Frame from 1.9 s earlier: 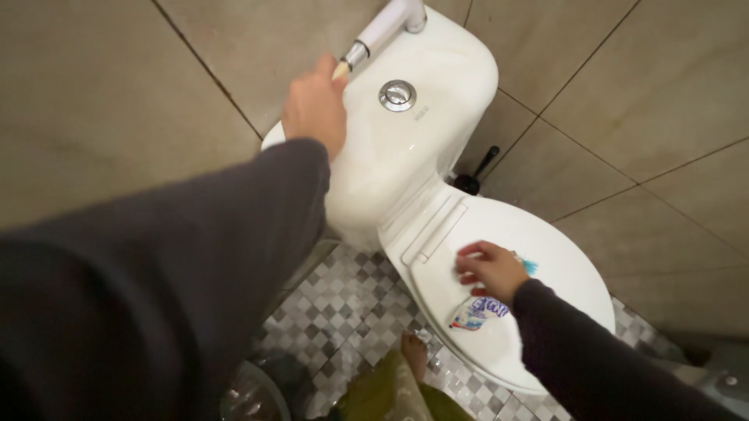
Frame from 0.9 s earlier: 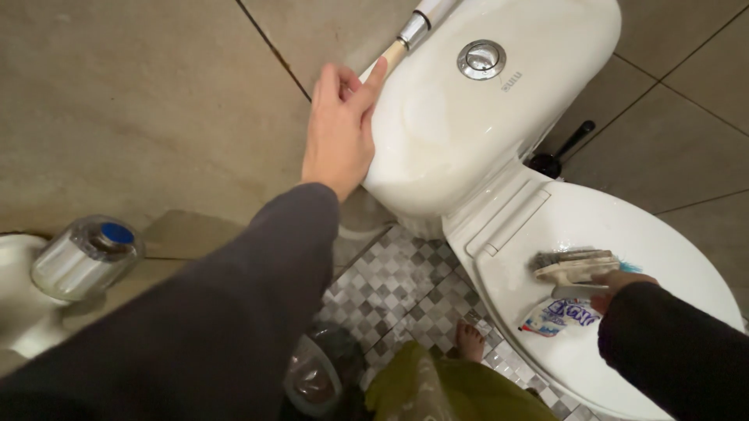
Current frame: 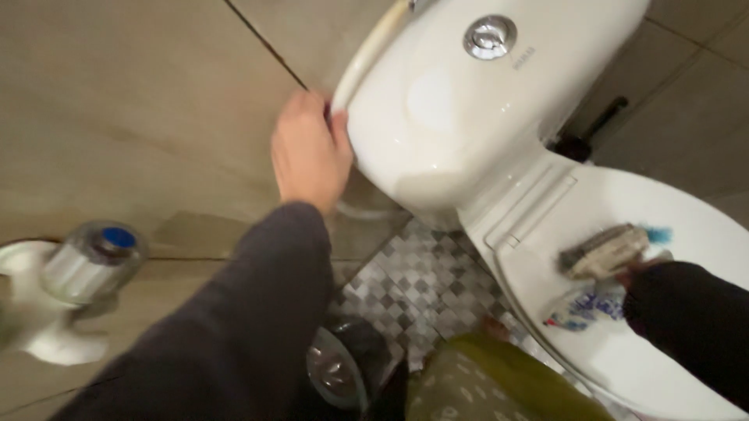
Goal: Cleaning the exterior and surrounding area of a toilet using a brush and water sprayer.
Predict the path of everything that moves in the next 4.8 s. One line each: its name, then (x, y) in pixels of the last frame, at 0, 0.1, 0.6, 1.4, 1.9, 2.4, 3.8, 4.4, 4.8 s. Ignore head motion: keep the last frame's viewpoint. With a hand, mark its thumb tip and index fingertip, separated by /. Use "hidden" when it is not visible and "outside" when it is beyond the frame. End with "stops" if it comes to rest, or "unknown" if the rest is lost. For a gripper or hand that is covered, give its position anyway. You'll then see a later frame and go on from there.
scrub brush with grey handle: (605, 253) (596, 251) (595, 279) (572, 302) hidden outside outside outside hidden
white bidet sprayer with hose: (365, 56) (366, 51) (383, 85) (285, 178) outside stops
left hand: (341, 114)/(331, 104) (343, 88)/(336, 82) (362, 68)/(364, 65) (314, 145)/(297, 125) (316, 317)/(317, 305) (317, 356)/(308, 337) (371, 344)/(366, 336) (391, 348)/(387, 331) (394, 341)/(390, 324)
right hand: (518, 289)/(543, 273) (546, 279)/(572, 265) (611, 260)/(630, 244) (606, 288)/(614, 278) (393, 349)/(409, 312) (348, 294)/(362, 287) (303, 331)/(306, 312) (297, 305)/(317, 280) (308, 288)/(321, 271)

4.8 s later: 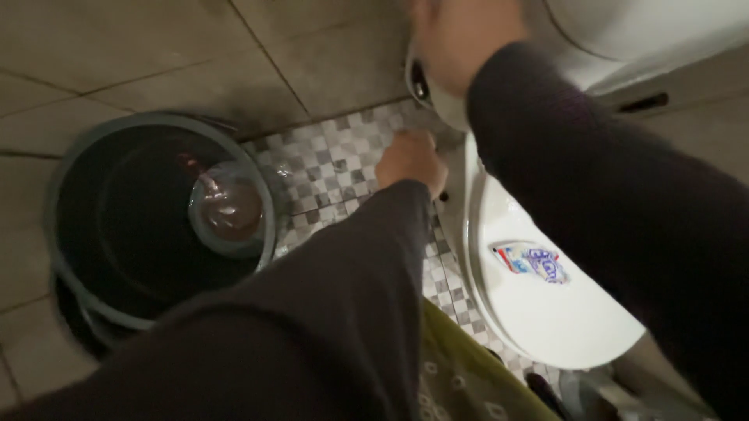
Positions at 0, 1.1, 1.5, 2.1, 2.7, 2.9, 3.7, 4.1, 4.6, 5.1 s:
scrub brush with grey handle: hidden hidden hidden (488, 78) (503, 117) (515, 102) (496, 118) (468, 113) (473, 129) (519, 122)
left hand: (433, 158)/(432, 144) (433, 154)/(433, 145) (437, 156)/(435, 146) (435, 162)/(435, 149) (435, 168)/(434, 153) (436, 169)/(435, 156) (433, 181)/(423, 164) (431, 180)/(423, 162) (419, 181)/(416, 167) (432, 176)/(433, 169)
right hand: (422, 16)/(441, 11) outside/(447, 11) unknown

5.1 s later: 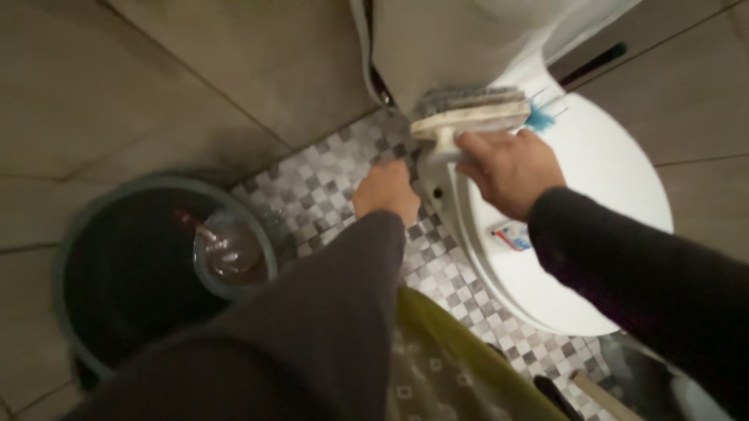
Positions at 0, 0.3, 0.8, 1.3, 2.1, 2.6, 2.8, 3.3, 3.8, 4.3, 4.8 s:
scrub brush with grey handle: (470, 119) (473, 124) (490, 129) (568, 100) (610, 56) (642, 52) (674, 43) (596, 101) (577, 109) (607, 80) (542, 108)
left hand: (404, 188)/(404, 179) (411, 182)/(410, 173) (420, 170)/(415, 159) (450, 168)/(448, 152) (479, 147)/(478, 135) (474, 153)/(474, 142) (470, 150)/(476, 137) (486, 131)/(496, 117) (479, 139)/(495, 116) (476, 145)/(487, 106) (468, 151)/(495, 104)
right hand: (460, 167)/(463, 148) (464, 176)/(465, 151) (482, 172)/(480, 158) (562, 152)/(554, 130) (683, 60)/(599, 78) (712, 58)/(624, 78) outside/(650, 72) (652, 103)/(583, 120) (630, 101)/(578, 111) (663, 83)/(588, 104) (592, 110)/(546, 126)

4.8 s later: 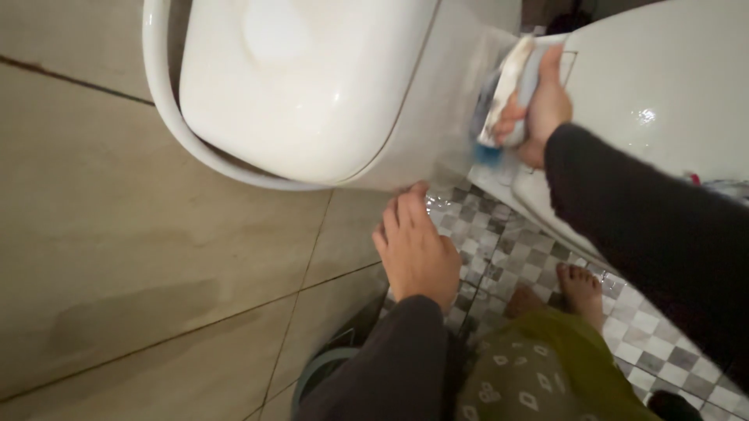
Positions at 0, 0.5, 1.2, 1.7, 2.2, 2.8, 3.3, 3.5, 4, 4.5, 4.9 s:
scrub brush with grey handle: (507, 94) (490, 118) (485, 155) (511, 77) (492, 162) (515, 49) (498, 108) (490, 68) (514, 101) (429, 185) (507, 174)
left hand: (438, 239)/(424, 187) (437, 236)/(423, 185) (437, 235)/(423, 187) (433, 236)/(425, 202) (426, 244)/(417, 202) (440, 236)/(434, 194) (434, 235)/(437, 190) (434, 236)/(434, 189) (388, 254)/(369, 210) (384, 273)/(360, 234) (452, 240)/(420, 196)
right hand: (565, 45)/(528, 103) (544, 84)/(505, 130) (541, 115)/(497, 156) (609, 14)/(522, 118) (554, 119)/(501, 167) outside/(533, 66) (555, 59)/(513, 119) (564, 10)/(506, 101) (581, 48)/(530, 94) (468, 148)/(443, 191) (472, 206)/(517, 202)

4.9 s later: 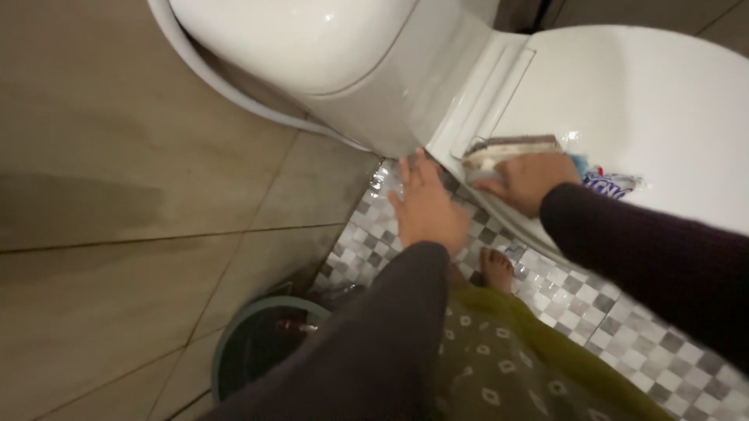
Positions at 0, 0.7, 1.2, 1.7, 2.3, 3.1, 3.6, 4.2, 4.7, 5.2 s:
scrub brush with grey handle: (510, 157) (537, 99) (497, 113) (459, 127) (491, 67) (476, 110) (526, 46) (715, 186) (682, 209) (660, 144)
white and purple detergent sachet: (611, 184) (611, 184) (611, 184) (611, 184) (611, 184) (611, 184) (611, 184) (634, 217) (598, 202) (548, 213)
left hand: (453, 208)/(428, 162) (471, 200)/(451, 157) (465, 204)/(433, 163) (455, 203)/(419, 163) (454, 208)/(427, 169) (463, 210)/(421, 163) (465, 211)/(438, 168) (585, 230)/(571, 202) (554, 224)/(521, 203) (528, 219)/(499, 210)
right hand: (475, 181)/(513, 187) (500, 129)/(539, 136) (481, 142)/(515, 132) (470, 151)/(458, 130) (496, 91)/(494, 52) (469, 143)/(470, 102) (520, 84)/(541, 42) (676, 194)/(693, 206) (650, 225)/(661, 239) (616, 159)/(640, 173)

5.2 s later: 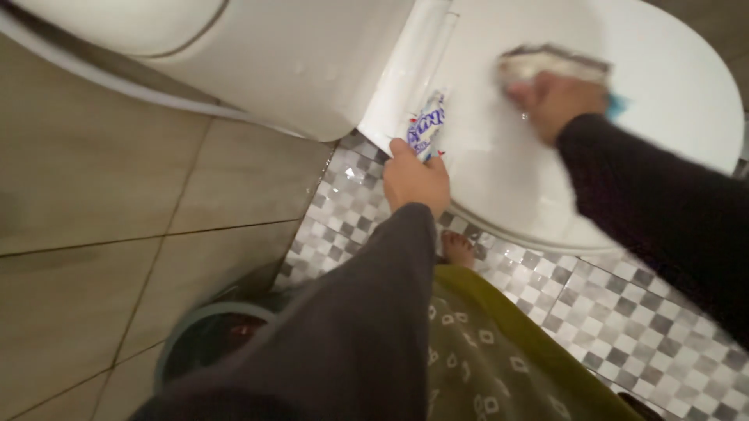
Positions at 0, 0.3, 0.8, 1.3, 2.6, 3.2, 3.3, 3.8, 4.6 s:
scrub brush with grey handle: (555, 70) (522, 182) (577, 168) (610, 149) (514, 137) (684, 119) (688, 116) (670, 156) (684, 36)
white and purple detergent sachet: (426, 126) (382, 131) (472, 166) (496, 160) (426, 143) (538, 144) (543, 145) (576, 140) (550, 89)
left hand: (435, 157)/(407, 152) (401, 161)/(380, 155) (460, 198)/(443, 176) (465, 195)/(452, 175) (422, 180)/(402, 162) (498, 186)/(487, 165) (503, 186)/(492, 165) (516, 188)/(503, 169) (500, 155)/(486, 140)
right hand: (517, 90)/(540, 104) (485, 197)/(505, 198) (547, 180)/(551, 190) (572, 164)/(585, 182) (479, 156)/(503, 171) (675, 124)/(669, 148) (675, 118)/(676, 145) (634, 152)/(634, 172) (628, 39)/(648, 70)

